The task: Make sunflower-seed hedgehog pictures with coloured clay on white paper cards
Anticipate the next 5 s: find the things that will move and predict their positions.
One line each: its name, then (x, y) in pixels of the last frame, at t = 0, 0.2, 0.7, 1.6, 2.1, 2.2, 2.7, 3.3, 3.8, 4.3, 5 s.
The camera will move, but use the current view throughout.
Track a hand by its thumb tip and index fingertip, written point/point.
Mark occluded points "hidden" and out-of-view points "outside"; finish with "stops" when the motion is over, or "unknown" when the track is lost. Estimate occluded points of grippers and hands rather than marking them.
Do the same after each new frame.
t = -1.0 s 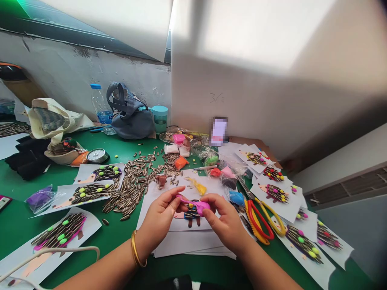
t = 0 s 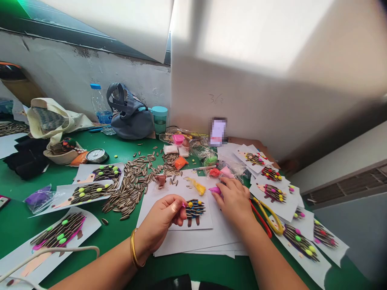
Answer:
small magenta clay ball: (184, 205) (185, 206) hidden hidden hidden hidden hidden hidden (178, 211) hidden hidden
left hand: (186, 199)/(186, 207) (189, 204)/(185, 208) (174, 191)/(195, 195) (162, 184)/(195, 190) (163, 184)/(197, 191) (161, 184)/(195, 190) (161, 186)/(194, 191) (158, 185)/(191, 189) (159, 186)/(190, 188) (154, 185)/(187, 188) (155, 185)/(187, 187)
right hand: (217, 190)/(217, 186) (213, 197)/(208, 185) (178, 244)/(179, 205) (183, 246)/(183, 199) (183, 243)/(183, 201) (187, 234)/(186, 198) (182, 257)/(178, 209) (180, 268)/(172, 217) (180, 258)/(177, 208) (177, 279)/(168, 225) (175, 269)/(168, 222)

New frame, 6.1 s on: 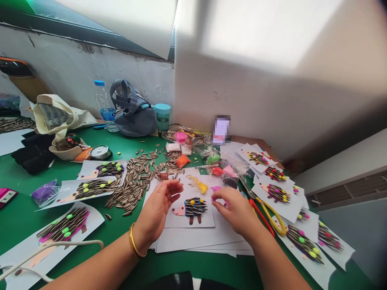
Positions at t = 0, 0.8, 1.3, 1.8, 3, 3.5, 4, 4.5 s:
magenta clay lump: (216, 188) (216, 188) (216, 188) (216, 188) (216, 190) (197, 208) (196, 216) (197, 211)
small magenta clay ball: (213, 201) (202, 206) stops
left hand: (168, 182)/(177, 182) (178, 187)/(180, 186) (177, 187)/(180, 186) (179, 188)/(180, 186) (179, 188)/(181, 187) (195, 208)/(199, 204) (195, 214)/(198, 214) (193, 209)/(194, 209)
right hand: (215, 200)/(213, 200) (205, 208)/(204, 208) (206, 207)/(206, 206) (204, 206)/(204, 207) (218, 191)/(216, 186) (200, 214)/(196, 207) (200, 212)/(194, 214) (198, 219)/(196, 208)

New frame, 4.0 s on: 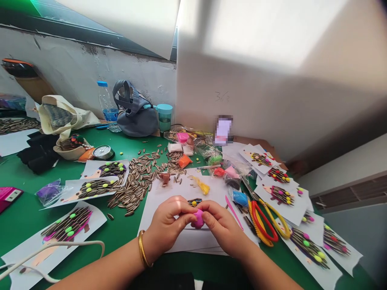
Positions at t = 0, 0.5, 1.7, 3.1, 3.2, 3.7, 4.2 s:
magenta clay lump: (198, 218) (199, 213) (212, 195) (219, 188) stops
small magenta clay ball: hidden hidden (191, 202) (197, 207) (197, 207) hidden hidden
left hand: (197, 215)/(200, 215) (195, 210)/(196, 210) (192, 199)/(193, 200) (200, 210)/(201, 218) (202, 216)/(201, 224) (176, 188)/(201, 197) (161, 183)/(186, 185)
right hand: (202, 213)/(196, 215) (200, 220)/(198, 209) (214, 200)/(213, 190) (199, 219)/(193, 209) (199, 218)/(193, 213) (186, 228)/(176, 216) (170, 273)/(170, 221)

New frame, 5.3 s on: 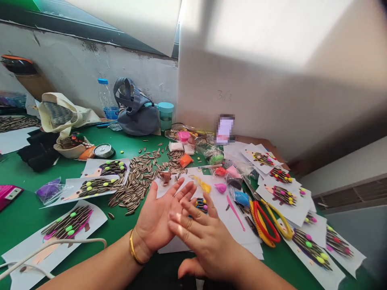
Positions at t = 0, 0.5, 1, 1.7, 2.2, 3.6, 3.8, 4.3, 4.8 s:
small magenta clay ball: hidden hidden hidden hidden (210, 202) hidden hidden hidden (198, 212)
left hand: (160, 182)/(184, 180) (165, 182)/(189, 183) (163, 182)/(187, 181) (168, 183)/(191, 184) (170, 178)/(181, 180) (193, 215)/(193, 215) (193, 215)/(193, 215) (191, 213)/(190, 215) (190, 215)/(188, 216)
right hand: (173, 285)/(168, 227) (172, 279)/(170, 221) (173, 282)/(166, 229) (183, 238)/(172, 233) (213, 202)/(208, 198) (201, 215)/(199, 215) stops

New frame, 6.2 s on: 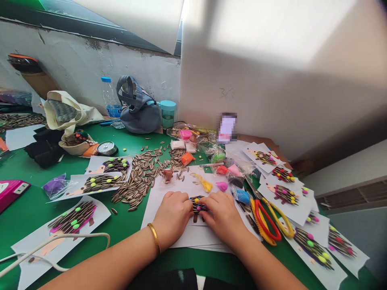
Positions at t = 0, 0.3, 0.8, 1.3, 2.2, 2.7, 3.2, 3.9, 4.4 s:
small magenta clay ball: (199, 208) (199, 208) (200, 210) (199, 210) (195, 219) stops
right hand: (203, 209)/(201, 206) (202, 210)/(201, 208) (203, 210)/(203, 212) (200, 210)/(200, 212) (226, 188)/(224, 184) (201, 220)/(205, 219) (201, 216)/(205, 218) (201, 213)/(204, 217) (222, 199)/(219, 201)

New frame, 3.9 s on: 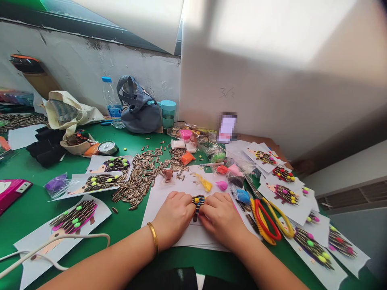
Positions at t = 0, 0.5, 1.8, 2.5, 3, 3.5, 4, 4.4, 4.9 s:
left hand: (193, 210)/(191, 215) (189, 205)/(191, 208) (185, 209)/(187, 211) (186, 212)/(186, 213) (185, 211)/(187, 213) (186, 211)/(186, 213) (186, 212)/(187, 213) (188, 212)/(191, 212) (191, 212)/(192, 213)
right hand: (201, 213)/(204, 216) (222, 199)/(219, 200) (199, 211)/(199, 214) (199, 210)/(198, 214) (201, 210)/(200, 214) (196, 209)/(198, 214) (198, 212)/(199, 214) (224, 200)/(222, 203) (220, 203)/(218, 204)

